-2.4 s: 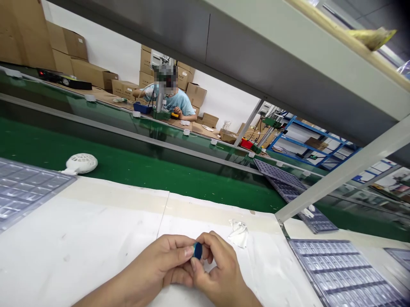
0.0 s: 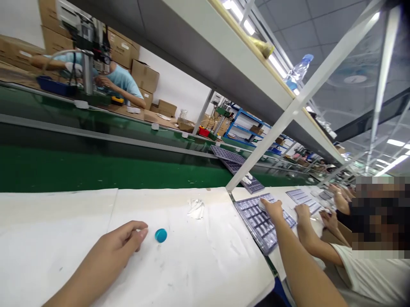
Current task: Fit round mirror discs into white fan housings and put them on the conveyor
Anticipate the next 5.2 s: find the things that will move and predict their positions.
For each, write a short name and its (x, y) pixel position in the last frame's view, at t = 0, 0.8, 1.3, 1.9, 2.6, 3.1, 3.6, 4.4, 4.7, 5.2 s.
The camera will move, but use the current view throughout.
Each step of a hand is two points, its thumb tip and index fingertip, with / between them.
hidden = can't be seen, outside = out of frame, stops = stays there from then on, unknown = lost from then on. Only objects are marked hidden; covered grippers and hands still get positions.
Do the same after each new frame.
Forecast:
white round fan housing: (268, 200) (129, 229) (131, 229) (133, 232) (140, 232) (142, 235) (146, 248) (142, 253) (152, 258) (146, 252)
blue round mirror disc: (161, 235) (159, 239) (156, 239) (153, 242) (144, 239) (148, 234) (146, 258) (153, 262) (155, 264) (145, 255)
white wiping cloth: (196, 208) (196, 208) (196, 208) (196, 208) (196, 208) (196, 208) (196, 208) (152, 250) (169, 233) (159, 249)
left hand: (149, 231)/(147, 234) (119, 211)/(135, 227) (124, 211)/(136, 224) (123, 212)/(138, 214) (132, 218)/(142, 213) (149, 231)/(146, 217) (146, 244)/(147, 226) (159, 262)/(153, 228) (164, 264)/(153, 231) (158, 261)/(158, 232)
right hand: (267, 197)/(272, 197) (166, 240)/(169, 235) (158, 244)/(158, 244) (159, 244)/(155, 247) (154, 241)/(147, 241) (154, 238)/(158, 232) (143, 257)/(138, 230) (153, 246)/(152, 249) (172, 216)/(172, 227) (155, 244)/(161, 244)

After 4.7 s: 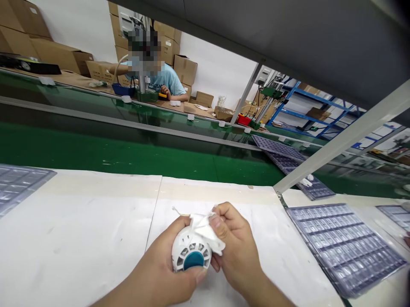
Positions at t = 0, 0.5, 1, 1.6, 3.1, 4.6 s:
white round fan housing: (191, 251) (185, 246) (178, 240) (181, 233) (210, 154) (210, 154)
white round fan housing: hidden hidden (343, 211) (343, 211) (343, 199) (176, 230)
blue round mirror disc: (193, 261) (183, 252) (171, 240) (179, 234) hidden hidden
blue round mirror disc: hidden hidden hidden (200, 227) (200, 227) (186, 233)
white wiping cloth: (208, 230) (197, 244) (216, 223) (230, 206) stops
left hand: (203, 265)/(191, 221) (197, 262)/(196, 228) (182, 243)/(192, 225) (184, 227)/(191, 221) (183, 213)/(185, 216) (183, 211)/(180, 223)
right hand: (212, 214)/(211, 226) (193, 241)/(199, 244) (229, 200)/(229, 214) (243, 200)/(242, 196) (327, 192)/(342, 192) (191, 234)/(195, 239)

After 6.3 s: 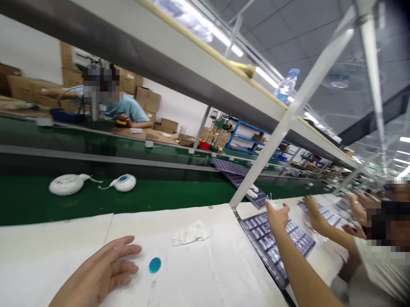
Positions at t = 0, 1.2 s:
white round fan housing: (276, 205) (136, 276)
blue round mirror disc: (154, 265) (148, 280)
left hand: (130, 240)/(133, 239) (138, 257)/(148, 256)
right hand: (270, 201)/(280, 200) (152, 275)/(155, 278)

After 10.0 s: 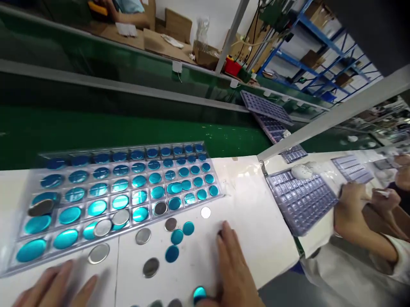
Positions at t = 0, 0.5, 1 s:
right hand: (198, 300)/(218, 241) (176, 269)/(183, 229) (211, 161)/(212, 160)

